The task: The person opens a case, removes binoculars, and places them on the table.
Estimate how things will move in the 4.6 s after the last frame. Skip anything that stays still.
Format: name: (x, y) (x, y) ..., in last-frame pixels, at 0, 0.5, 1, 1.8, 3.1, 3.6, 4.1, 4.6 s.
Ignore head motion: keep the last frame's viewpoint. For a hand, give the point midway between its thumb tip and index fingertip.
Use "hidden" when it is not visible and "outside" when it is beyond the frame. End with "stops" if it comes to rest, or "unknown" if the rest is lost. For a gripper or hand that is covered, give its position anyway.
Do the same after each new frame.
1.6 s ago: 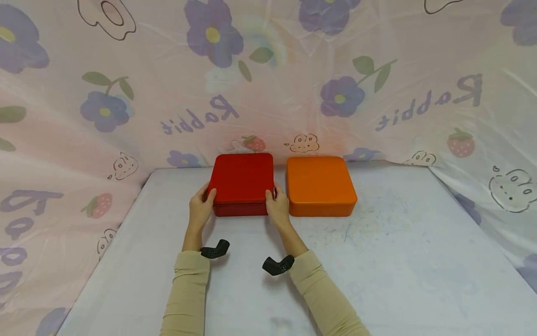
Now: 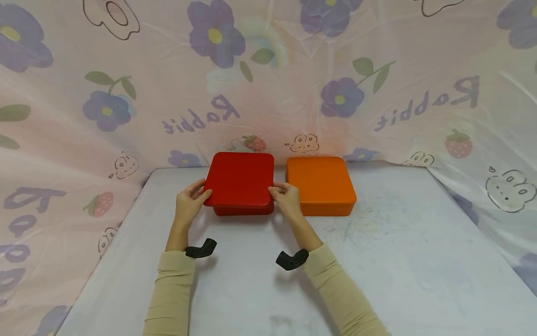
red square lid: (239, 179) (237, 179) (236, 183) (231, 193) (215, 210) (213, 216) (208, 223) (201, 233)
left hand: (209, 185) (204, 184) (202, 184) (197, 194) (180, 207) (177, 214) (173, 221) (167, 226)
right hand: (272, 187) (271, 184) (271, 189) (267, 197) (254, 216) (250, 221) (247, 229) (240, 241)

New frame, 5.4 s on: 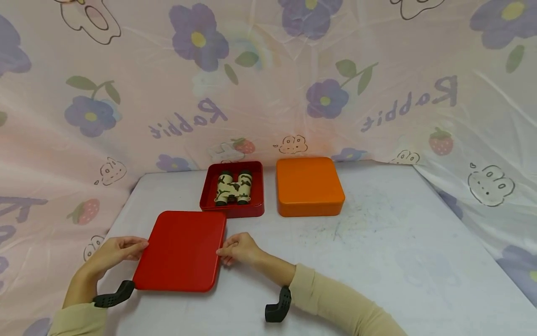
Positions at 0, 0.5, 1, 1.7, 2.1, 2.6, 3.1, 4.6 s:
red square lid: (182, 250) (178, 254) (170, 255) (162, 258) (159, 258) (155, 259) stops
left hand: (146, 246) (142, 250) (133, 252) (125, 254) (122, 254) (118, 256) stops
right hand: (220, 256) (215, 259) (206, 257) (198, 259) (194, 261) (190, 262) stops

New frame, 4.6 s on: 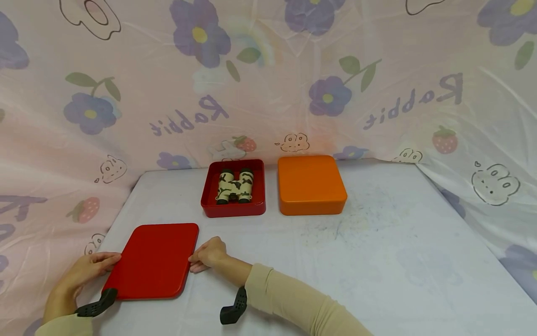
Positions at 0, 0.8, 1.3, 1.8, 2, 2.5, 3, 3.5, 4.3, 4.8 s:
left hand: (119, 258) (119, 259) (116, 256) (121, 245) (127, 240) (144, 226) (159, 213) (177, 202) (201, 189) (209, 184)
right hand: (189, 263) (189, 264) (190, 262) (198, 249) (201, 244) (205, 235) (211, 227) (223, 213) (241, 190) (249, 184)

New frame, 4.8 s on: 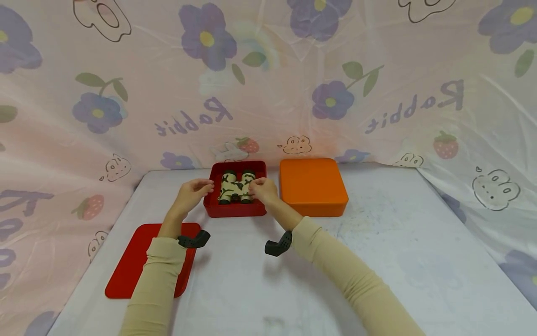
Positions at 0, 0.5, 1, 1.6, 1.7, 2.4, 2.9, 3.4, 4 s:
left hand: (212, 184) (220, 181) (223, 180) (223, 181) (223, 181) (226, 183) (225, 182) (225, 180) (223, 174)

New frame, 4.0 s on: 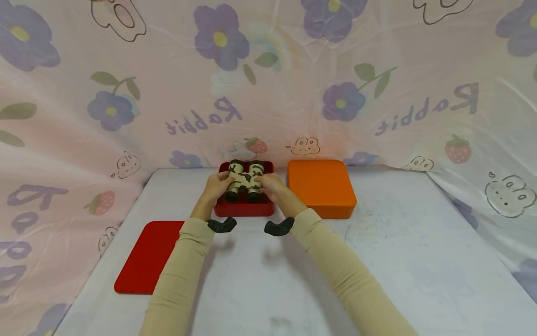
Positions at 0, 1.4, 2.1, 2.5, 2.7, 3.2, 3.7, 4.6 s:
camouflage binoculars: (245, 181) (245, 176) (244, 180) (243, 184) (243, 184) (242, 189) (241, 195) (243, 214)
left hand: (232, 174) (230, 172) (228, 176) (227, 179) (226, 180) (225, 184) (223, 190) (224, 209)
right hand: (257, 179) (263, 175) (264, 178) (264, 181) (264, 182) (264, 187) (263, 193) (266, 211)

